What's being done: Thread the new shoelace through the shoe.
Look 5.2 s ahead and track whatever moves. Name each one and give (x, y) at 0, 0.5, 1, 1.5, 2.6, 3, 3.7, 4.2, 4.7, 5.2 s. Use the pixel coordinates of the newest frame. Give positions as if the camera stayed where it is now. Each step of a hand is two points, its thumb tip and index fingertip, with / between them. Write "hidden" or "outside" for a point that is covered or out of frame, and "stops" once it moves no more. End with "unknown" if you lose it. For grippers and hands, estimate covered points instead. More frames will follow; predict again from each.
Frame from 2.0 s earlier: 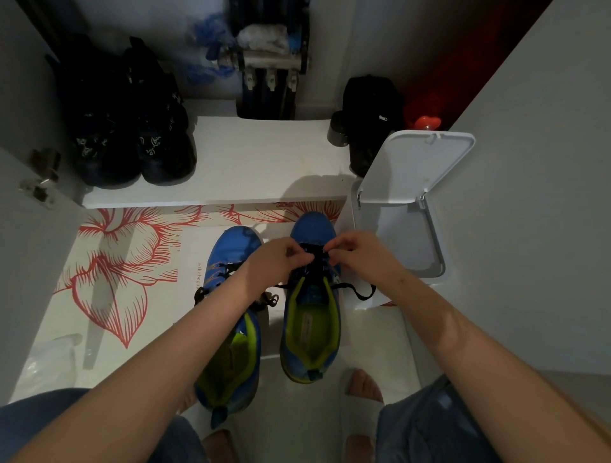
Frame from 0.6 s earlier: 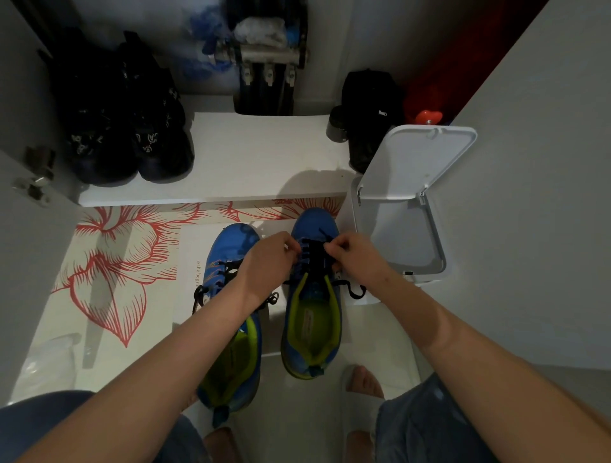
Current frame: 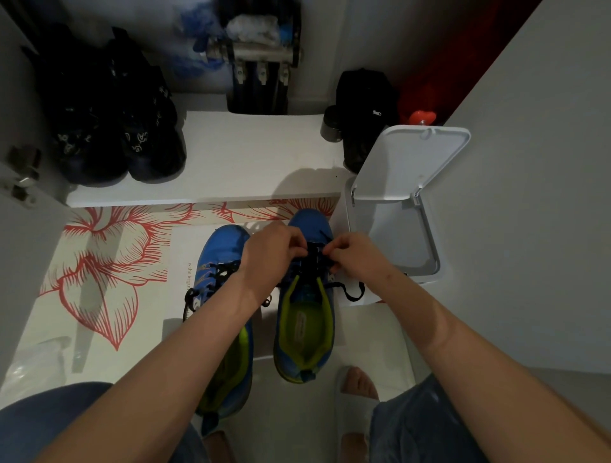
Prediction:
black shoelace: (313, 260) (313, 258) (310, 257) (307, 256) (308, 257) (306, 256) (306, 257) (298, 260) (301, 263) (305, 264)
left hand: (305, 247)/(305, 246) (306, 246)/(302, 239) (281, 242)/(292, 240) (273, 240)/(294, 227) (278, 238)/(284, 224) (275, 239)/(284, 226) (283, 239)/(285, 234) (276, 238)/(282, 228) (283, 247)/(294, 232) (295, 250)/(299, 237)
right hand: (328, 249)/(321, 253) (330, 242)/(322, 246) (328, 239)/(317, 235) (330, 236)/(327, 239) (337, 238)/(338, 254) (325, 252)/(321, 243) (328, 234)/(324, 230) (291, 237)/(298, 235) (290, 240)/(294, 244) (292, 231)/(299, 243)

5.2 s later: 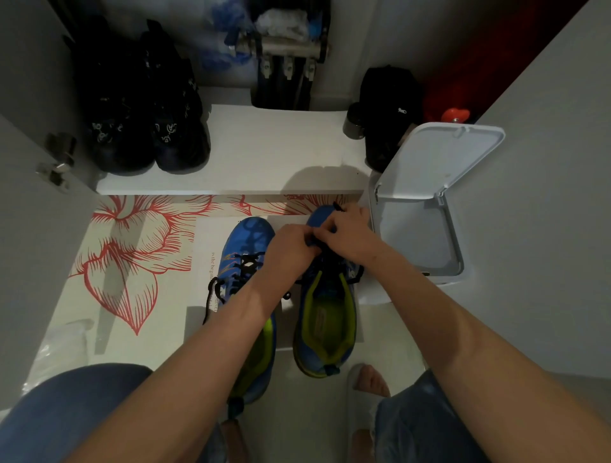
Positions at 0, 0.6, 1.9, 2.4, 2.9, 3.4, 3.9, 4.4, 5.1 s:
left hand: (318, 244)/(321, 232) (315, 244)/(318, 235) (318, 243)/(314, 223) (312, 243)/(311, 230) (312, 257)/(313, 249) (302, 251)/(314, 246) (293, 253)/(300, 242) (303, 248)/(300, 233) (306, 251)/(309, 243)
right hand: (316, 226)/(321, 238) (316, 229)/(314, 229) (342, 239)/(340, 232) (337, 240)/(336, 238) (356, 253)/(352, 250) (347, 261)/(341, 252) (346, 262)/(343, 256) (338, 268)/(335, 262) (352, 256)/(344, 251)

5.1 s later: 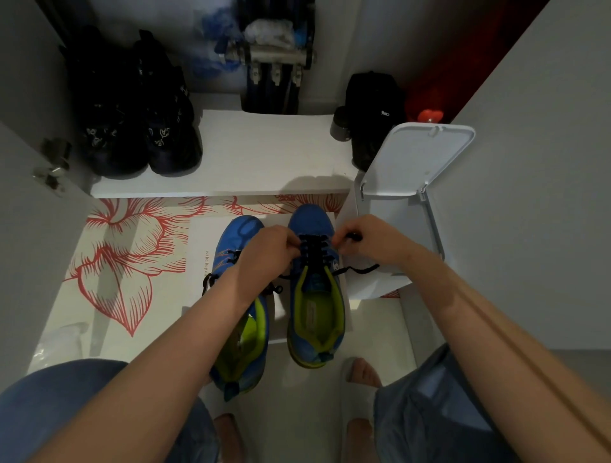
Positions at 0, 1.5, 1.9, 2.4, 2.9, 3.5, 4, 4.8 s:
black shoelace: (315, 252) (316, 253) (323, 256) (317, 253) (317, 252) (311, 247) (317, 250) (328, 249)
left hand: (296, 246)/(299, 239) (300, 262)/(302, 259) (302, 245)/(322, 237) (293, 252)/(294, 241) (288, 251)/(298, 251) (289, 259)/(288, 258) (304, 265)/(297, 257) (290, 265)/(289, 272)
right hand: (340, 249)/(332, 244) (330, 266)/(326, 259) (328, 265)/(324, 261) (328, 265)/(325, 262) (327, 265)/(325, 262) (329, 251)/(326, 252) (346, 258)/(357, 264) (359, 212)/(362, 217)

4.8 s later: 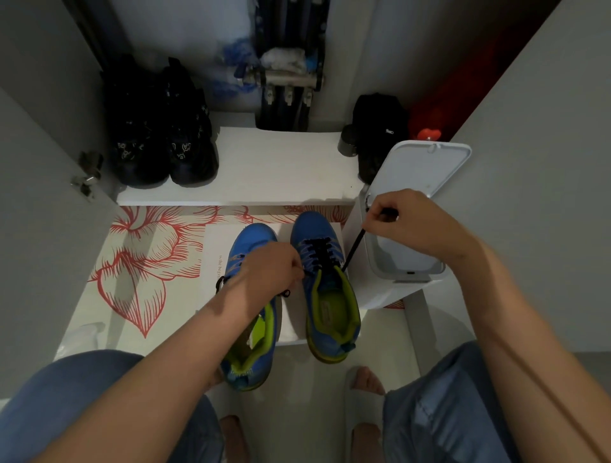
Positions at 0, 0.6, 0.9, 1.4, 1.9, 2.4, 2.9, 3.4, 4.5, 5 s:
black shoelace: (333, 254) (353, 217) (345, 177) (306, 189) (313, 211) (328, 222) (312, 253) (313, 251) stops
left hand: (298, 268)/(297, 275) (317, 156)/(307, 112) (320, 112)/(302, 75) (310, 82)/(296, 43) (303, 269)/(297, 273) (294, 257)/(291, 261) (303, 268)/(301, 265) (303, 264)/(302, 258) (288, 262)/(295, 263) (301, 250)/(298, 245)
right hand: (362, 220)/(365, 225) (349, 141)/(340, 114) (342, 109)/(349, 103) (295, 153)/(298, 150) (318, 142)/(311, 144) (345, 162)/(343, 169) (316, 275)/(311, 265) (325, 264)/(324, 260) (321, 248)/(322, 254) (326, 240)/(326, 245)

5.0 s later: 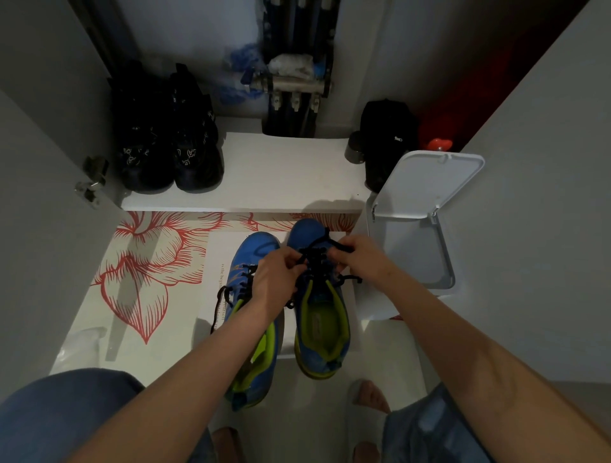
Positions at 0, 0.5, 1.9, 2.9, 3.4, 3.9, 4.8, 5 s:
left hand: (304, 262)/(301, 256) (292, 254)/(288, 260) (291, 250)/(290, 252) (285, 250)/(288, 244) (294, 257)/(302, 250) (299, 255)/(300, 247) (294, 255)/(295, 247) (292, 255)/(293, 249)
right hand: (330, 251)/(330, 256) (322, 251)/(319, 253) (325, 242)/(322, 242) (330, 251)/(314, 246) (324, 261)/(320, 260) (321, 253)/(321, 253) (321, 242)/(329, 256) (321, 255)/(328, 262)

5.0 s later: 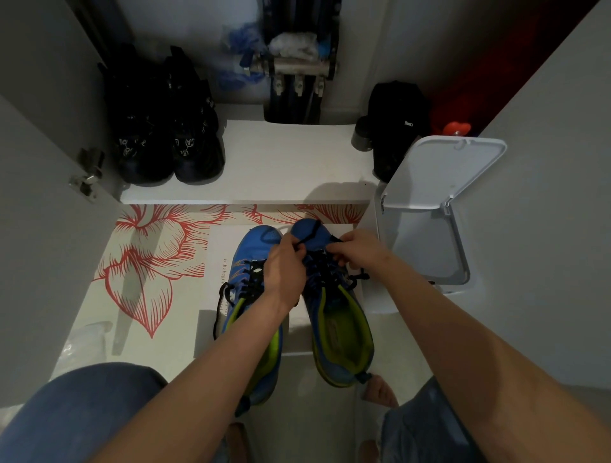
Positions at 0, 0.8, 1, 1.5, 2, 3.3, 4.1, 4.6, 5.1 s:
left hand: (296, 250)/(297, 243) (292, 251)/(295, 254) (296, 251)/(298, 255) (294, 255)/(303, 249) (294, 249)/(302, 239) (303, 252)/(306, 249) (301, 261)/(305, 247) (312, 257)/(313, 264) (318, 269)/(316, 272)
right hand: (327, 249)/(335, 257) (330, 253)/(328, 247) (333, 246)/(331, 245) (342, 252)/(340, 243) (335, 254)/(337, 250) (344, 268)/(342, 263) (328, 257)/(329, 258) (342, 255)/(344, 258) (338, 272)/(337, 271)

